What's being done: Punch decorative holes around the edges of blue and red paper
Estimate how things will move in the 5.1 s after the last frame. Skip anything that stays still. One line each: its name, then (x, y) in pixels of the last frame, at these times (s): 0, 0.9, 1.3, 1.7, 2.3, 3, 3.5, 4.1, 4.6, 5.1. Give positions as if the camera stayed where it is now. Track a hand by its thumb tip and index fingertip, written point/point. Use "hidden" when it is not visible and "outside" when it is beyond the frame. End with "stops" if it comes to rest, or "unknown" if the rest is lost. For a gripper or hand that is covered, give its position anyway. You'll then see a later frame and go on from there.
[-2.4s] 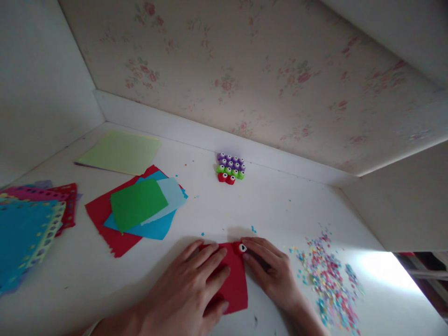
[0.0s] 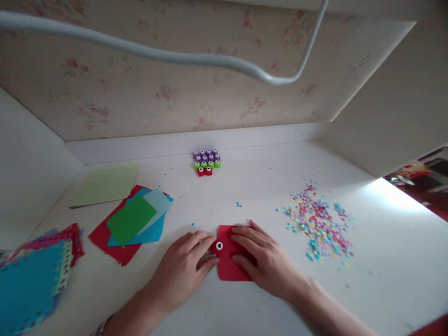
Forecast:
red paper square: (232, 254) (229, 246) (229, 247) (229, 250) (230, 262) (228, 262) (231, 260) (232, 263) (233, 262) (222, 253)
red craft punch: (217, 247) (216, 237) (216, 238) (215, 239) (214, 241) (214, 241) (217, 238) (216, 239) (208, 238) (225, 253)
left hand: (215, 255)/(218, 239) (210, 245)/(215, 232) (210, 247)/(215, 233) (212, 247)/(216, 232) (212, 252)/(218, 235) (215, 235)/(218, 241) (215, 235)/(212, 243) (217, 234)/(213, 243) (206, 244)/(212, 234) (219, 259)/(221, 239)
right hand: (238, 255)/(229, 239) (234, 257)/(228, 246) (235, 257)/(226, 245) (235, 260)/(223, 244) (236, 266)/(226, 250) (236, 266)/(226, 250) (236, 265)/(226, 251) (236, 266)/(227, 253) (235, 265)/(228, 253) (237, 265)/(228, 241)

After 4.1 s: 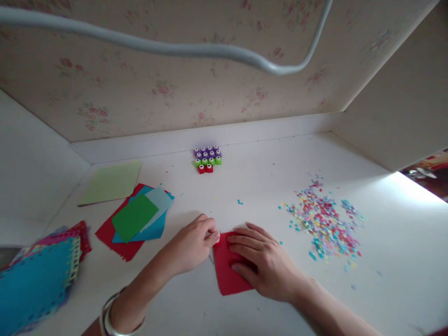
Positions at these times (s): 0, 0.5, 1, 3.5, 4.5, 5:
red paper square: (230, 263) (231, 262) (218, 254) stops
red craft punch: (215, 238) (207, 237) (224, 256) (271, 192) stops
left hand: (216, 233)/(213, 241) (206, 242)/(212, 232) (217, 259)/(219, 239) (221, 274)/(227, 262) (218, 272)/(225, 262) (221, 277)/(227, 259)
right hand: (235, 265)/(227, 252) (235, 264)/(227, 252) (235, 265)/(226, 241) unknown

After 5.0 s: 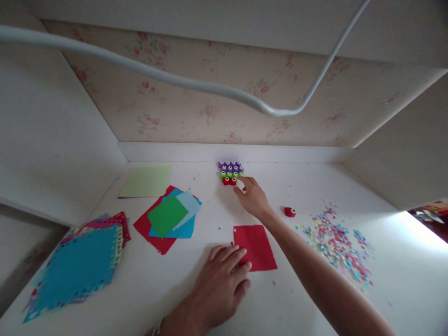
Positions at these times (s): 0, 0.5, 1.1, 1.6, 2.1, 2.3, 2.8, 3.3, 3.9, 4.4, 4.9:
red paper square: (253, 247) (253, 247) (253, 246) (262, 243) (259, 250) (259, 250) (255, 251) (251, 255) stops
red craft punch: (234, 182) (234, 197) (233, 245) (231, 240) (231, 241) (232, 241) (235, 244) stops
left hand: (251, 281)/(254, 266) (243, 268)/(249, 261) (232, 251)/(238, 240) (229, 246)/(230, 234) (228, 247)/(230, 236) (230, 247)/(231, 236) (233, 251)/(234, 236) (231, 249)/(234, 237) (232, 249)/(235, 237) (231, 248)/(234, 235) (232, 249)/(234, 239)
right hand: (236, 187)/(235, 178) (238, 198)/(236, 195) (259, 237)/(258, 216) (268, 230)/(269, 221) (261, 234)/(261, 225) (261, 236)/(262, 225) (259, 244)/(257, 223) (254, 258)/(248, 241) stops

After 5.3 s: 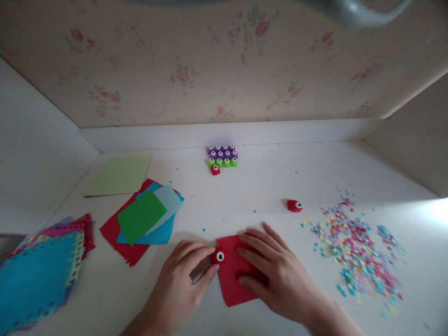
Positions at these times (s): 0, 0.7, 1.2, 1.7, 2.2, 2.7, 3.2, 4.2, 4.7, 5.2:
red craft punch: (218, 257) (218, 253) (217, 253) (218, 254) (220, 256) (219, 254) (222, 263) (231, 286) (287, 213) (281, 213)
left hand: (213, 263)/(218, 251) (213, 261)/(218, 250) (212, 262)/(217, 250) (215, 261)/(217, 245) (221, 251)/(223, 255) (217, 248)/(216, 259) (220, 253)/(224, 256) (223, 287)/(227, 271) (233, 301)/(235, 280) (226, 299)/(237, 289)
right hand: (244, 275)/(234, 252) (246, 274)/(235, 251) (247, 275)/(236, 252) (247, 275)/(235, 253) (248, 280)/(235, 255) (246, 279)/(236, 255) (246, 283)/(238, 259) (242, 297)/(235, 257) (289, 220)/(291, 208) (286, 215)/(287, 205)

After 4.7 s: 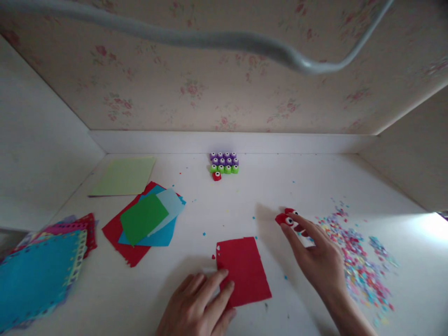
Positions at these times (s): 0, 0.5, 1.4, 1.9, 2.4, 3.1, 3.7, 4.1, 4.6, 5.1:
red paper square: (243, 272) (243, 272) (244, 282) (242, 297) (241, 297) (245, 298) (243, 300) (245, 301) (249, 304) (250, 304)
left hand: (231, 304)/(233, 284) (225, 302)/(235, 293) (227, 301)/(234, 294) (221, 276)/(232, 283) (222, 279)/(227, 282) (222, 280)/(226, 286) (222, 280)/(226, 291) (222, 281)/(226, 292) (222, 282)/(226, 297) (218, 277)/(221, 290)
right hand: (286, 226)/(288, 216) (283, 223)/(284, 213) (252, 260)/(245, 250) (251, 266)/(248, 254) (248, 267)/(246, 255) (252, 267)/(250, 254) stops

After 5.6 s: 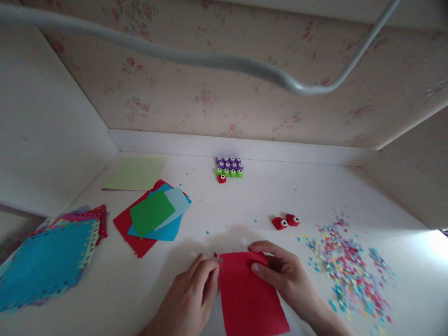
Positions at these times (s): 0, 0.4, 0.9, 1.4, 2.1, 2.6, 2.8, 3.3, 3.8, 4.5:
red paper square: (251, 294) (250, 291) (254, 270) (253, 269) (257, 263) (256, 247) (253, 257) (253, 256) (252, 257) (246, 255)
red craft punch: (222, 178) (222, 178) (222, 178) (222, 178) (217, 188) (217, 228) (222, 237) (224, 239) (224, 240) (227, 244)
left hand: (213, 272)/(222, 272) (207, 265)/(214, 269) (200, 254)/(204, 254) (212, 230)/(217, 225) (212, 190)/(217, 192) (214, 231)/(220, 221) (216, 241)/(225, 230) (216, 245)/(225, 231) (215, 246)/(225, 232) (223, 252)/(229, 237)
right hand: (253, 265)/(252, 254) (253, 263)/(252, 252) (260, 249)/(256, 240) (259, 249)/(254, 237) (274, 239)/(270, 233) (267, 247)/(270, 239) (267, 245)/(266, 237) (264, 244)/(264, 237) (263, 244)/(262, 237) (259, 255)/(253, 241)

